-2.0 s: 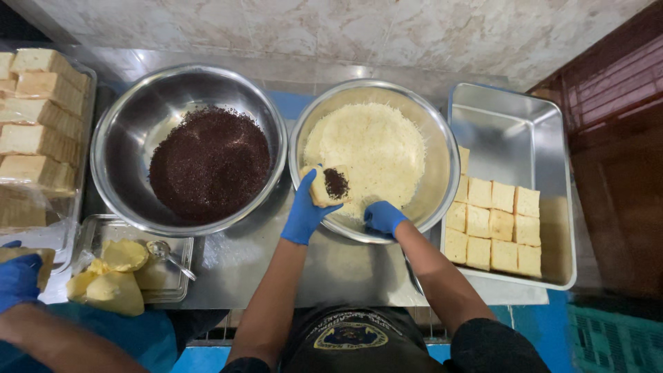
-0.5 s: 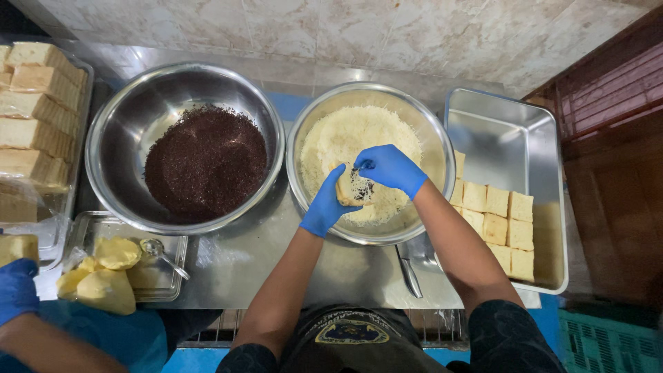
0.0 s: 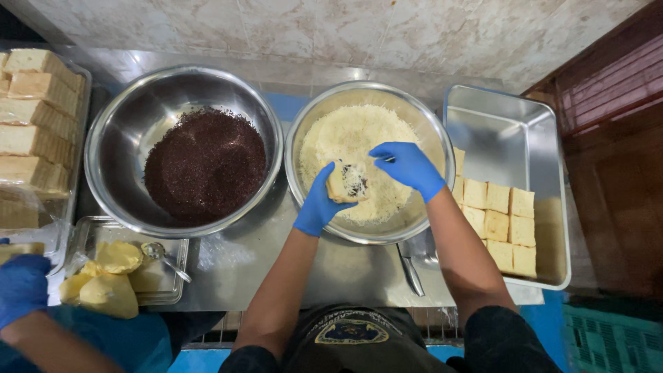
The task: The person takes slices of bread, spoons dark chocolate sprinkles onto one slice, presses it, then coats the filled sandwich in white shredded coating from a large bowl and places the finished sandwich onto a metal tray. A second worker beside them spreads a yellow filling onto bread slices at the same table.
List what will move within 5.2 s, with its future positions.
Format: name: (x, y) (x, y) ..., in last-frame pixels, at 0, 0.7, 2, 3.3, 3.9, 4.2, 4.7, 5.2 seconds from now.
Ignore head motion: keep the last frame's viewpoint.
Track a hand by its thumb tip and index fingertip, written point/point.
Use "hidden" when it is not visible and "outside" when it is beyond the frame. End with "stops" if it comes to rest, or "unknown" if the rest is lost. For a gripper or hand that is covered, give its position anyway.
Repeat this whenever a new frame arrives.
split bread sandwich: (347, 182) (337, 181) (350, 187) (377, 201) (446, 197) (484, 163) (461, 170) (476, 168)
left hand: (330, 166)/(345, 161) (319, 165)/(331, 158) (335, 168)/(348, 166) (373, 191)/(361, 170) (408, 188)/(403, 176) (371, 190)/(365, 177) (340, 208)/(333, 196) (306, 210)/(305, 197)
right hand: (374, 166)/(369, 156) (375, 212)/(376, 210) (380, 191)/(361, 189) (392, 198)/(385, 189) (442, 193)/(441, 183) (474, 161)/(473, 153) (449, 171)/(443, 167) (461, 144)/(465, 134)

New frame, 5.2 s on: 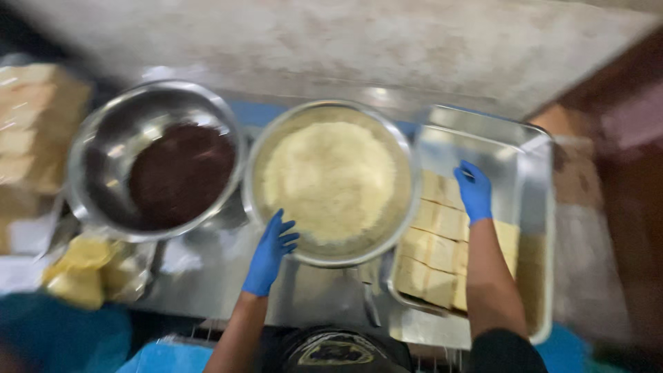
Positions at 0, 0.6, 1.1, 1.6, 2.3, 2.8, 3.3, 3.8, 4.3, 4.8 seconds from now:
split bread sandwich: outside outside outside (9, 254) (2, 242) (25, 219) (43, 217) outside outside (21, 215)
left hand: (276, 223)/(281, 210) (145, 250)/(165, 236) (113, 226)/(128, 203) (209, 238)/(199, 209) (147, 213)/(166, 192) (159, 191)/(186, 173) (167, 185)/(195, 169) (144, 188)/(170, 170) (136, 194)/(160, 173) (156, 184)/(186, 166)
right hand: (451, 165)/(458, 155) (312, 225)/(312, 214) (172, 221)/(175, 204) (223, 193)/(223, 182) (222, 216)/(226, 210) (208, 184)/(207, 179) (206, 178)/(203, 173) (215, 174)/(209, 167) (216, 209)/(215, 203) (198, 183)/(194, 175)

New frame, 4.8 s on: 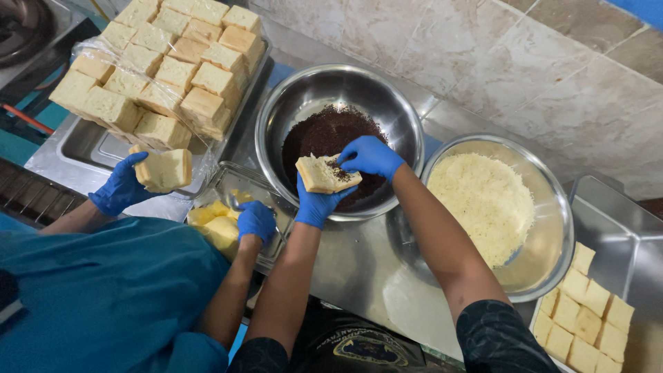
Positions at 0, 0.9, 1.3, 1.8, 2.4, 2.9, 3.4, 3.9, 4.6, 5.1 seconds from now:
split bread sandwich: (327, 174) (327, 173) (322, 169) (321, 165) (371, 181) (409, 197) (439, 216) (445, 217) (450, 220) (435, 207)
left hand: (301, 158)/(334, 150) (302, 157)/(334, 149) (298, 153)/(326, 144) (295, 153)/(320, 141) (352, 171)/(375, 162) (424, 214)/(417, 185) (420, 191)/(454, 199) (429, 192)/(462, 200) (431, 195)/(462, 201) (429, 196)/(447, 188)
right hand: (341, 170)/(336, 161) (348, 172)/(340, 167) (356, 156)/(348, 144) (434, 246)/(434, 233) (430, 261)/(425, 246) (424, 264)/(420, 256) (465, 227)/(459, 219) (470, 225)/(464, 216) (469, 214)/(464, 207) (453, 257)/(453, 248)

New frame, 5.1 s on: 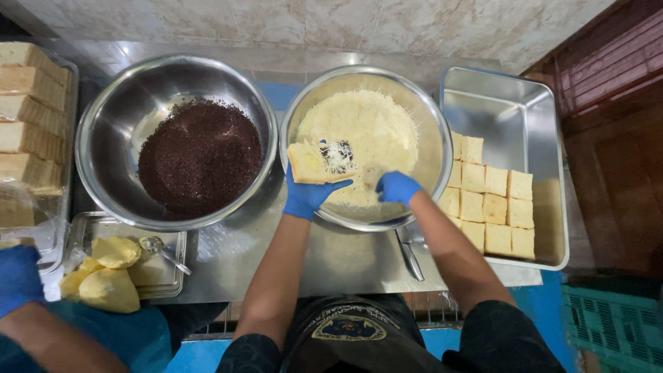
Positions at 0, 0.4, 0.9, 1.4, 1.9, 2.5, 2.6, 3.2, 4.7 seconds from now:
split bread sandwich: (322, 163) (325, 163) (332, 165) (337, 170) (341, 171) (343, 173) (344, 175) (376, 183) (479, 158)
left hand: (309, 155)/(328, 139) (295, 149)/(328, 139) (303, 149)/(335, 140) (307, 154)/(339, 146) (312, 154)/(344, 147) (316, 157)/(347, 150) (317, 157)/(348, 151) (364, 166)/(370, 164) (328, 187)/(321, 171)
right hand: (373, 198)/(373, 189) (366, 197)/(371, 194) (362, 196)/(370, 192) (374, 168)/(375, 164) (375, 155)/(364, 153) (382, 177)/(360, 170) (384, 175)/(363, 168) (393, 190)/(392, 175) (469, 153)/(472, 143)

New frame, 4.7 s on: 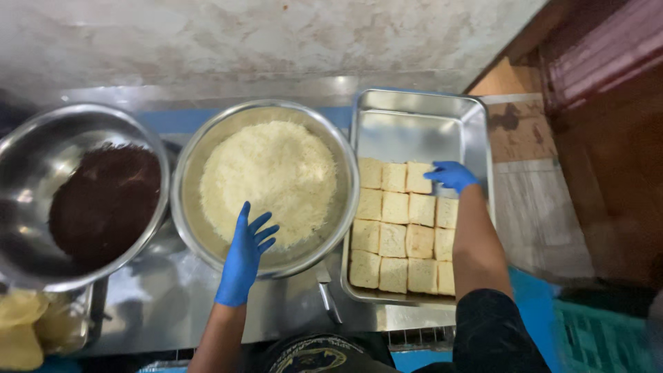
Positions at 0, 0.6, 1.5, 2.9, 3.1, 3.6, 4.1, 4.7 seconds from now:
split bread sandwich: outside outside (56, 277) (79, 234) (80, 231) (86, 232) (85, 232) (69, 237)
left hand: (246, 223)/(246, 204) (106, 282)/(132, 258) (82, 269)/(91, 241) (91, 226)/(121, 203) (92, 216)/(132, 192) (95, 210)/(140, 191) (91, 210)/(132, 192) (61, 226)/(101, 203)
right hand: (419, 169)/(427, 157) (412, 128)/(421, 115) (127, 257)/(127, 245) (158, 194)/(159, 190) (149, 205)/(146, 199) (151, 199)/(147, 196) (143, 192)/(134, 189) (183, 226)/(180, 222)

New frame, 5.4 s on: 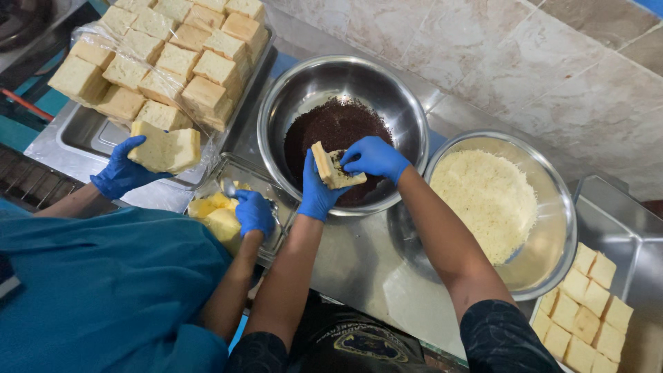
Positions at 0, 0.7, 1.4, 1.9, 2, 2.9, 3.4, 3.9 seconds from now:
split bread sandwich: (338, 168) (338, 168) (343, 169) (323, 167) (316, 169) (385, 185) (409, 199) (433, 208)
left hand: (307, 144)/(343, 144) (308, 146)/(340, 145) (313, 146)/(344, 146) (292, 148)/(322, 144) (287, 150)/(311, 146) (365, 169)/(382, 163) (390, 181)/(408, 174) (418, 185)/(436, 183)
right hand: (348, 169)/(342, 161) (358, 157)/(351, 152) (352, 155)/(343, 149) (372, 154)/(366, 127) (401, 162)/(403, 135) (432, 252)/(448, 251) (442, 250)/(451, 245) (470, 245)/(468, 239)

